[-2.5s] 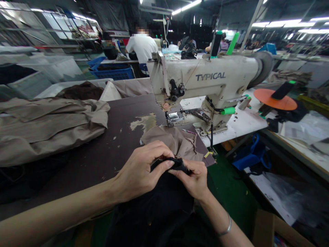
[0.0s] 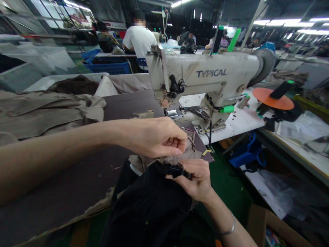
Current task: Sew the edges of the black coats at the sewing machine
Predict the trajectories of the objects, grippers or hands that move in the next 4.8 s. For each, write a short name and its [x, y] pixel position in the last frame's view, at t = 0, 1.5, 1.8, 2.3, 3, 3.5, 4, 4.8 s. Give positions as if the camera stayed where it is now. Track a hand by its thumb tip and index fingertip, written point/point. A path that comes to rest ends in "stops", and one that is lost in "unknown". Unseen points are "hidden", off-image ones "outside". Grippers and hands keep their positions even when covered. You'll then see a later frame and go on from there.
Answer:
black coat with beige lining: [153, 202] [149, 214] [149, 212] [149, 208] [151, 205] [149, 199] [125, 185] [126, 159]
left hand: [178, 154]/[180, 161] [163, 168]/[161, 174] [164, 165]/[161, 170] [171, 160]/[164, 165] [169, 161]/[168, 161] [167, 159]/[169, 159] [125, 142]/[120, 153] [139, 130]/[144, 129]
right hand: [168, 178]/[170, 178] [171, 179]/[161, 172] [171, 178]/[161, 174] [168, 175]/[165, 175] [166, 176]/[165, 164] [168, 167]/[176, 170] [134, 136]/[136, 139] [161, 133]/[161, 133]

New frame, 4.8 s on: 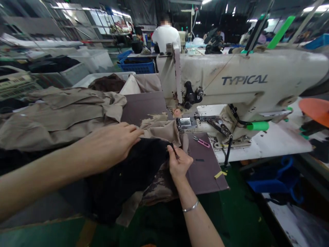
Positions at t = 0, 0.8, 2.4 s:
black coat with beige lining: [126, 175] [96, 156] [121, 137]
left hand: [144, 143]/[151, 141] [151, 129]/[150, 134] [174, 131]/[168, 134]
right hand: [169, 147]/[170, 145] [151, 133]/[149, 137] [176, 130]/[174, 132]

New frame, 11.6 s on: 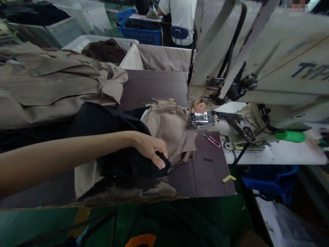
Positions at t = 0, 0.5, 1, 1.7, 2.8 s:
black coat with beige lining: [113, 137] [123, 130] [126, 131] [134, 129] [131, 115]
left hand: [164, 170]/[159, 171] [177, 156]/[172, 156] [179, 150]/[176, 151] [188, 137]/[181, 138] [191, 113]/[182, 119]

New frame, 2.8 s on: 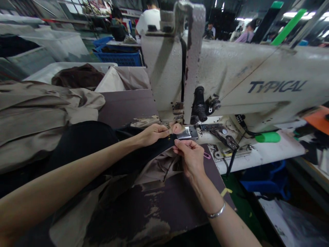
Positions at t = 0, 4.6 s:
right hand: [176, 140]/[179, 144] [281, 145]/[289, 124]

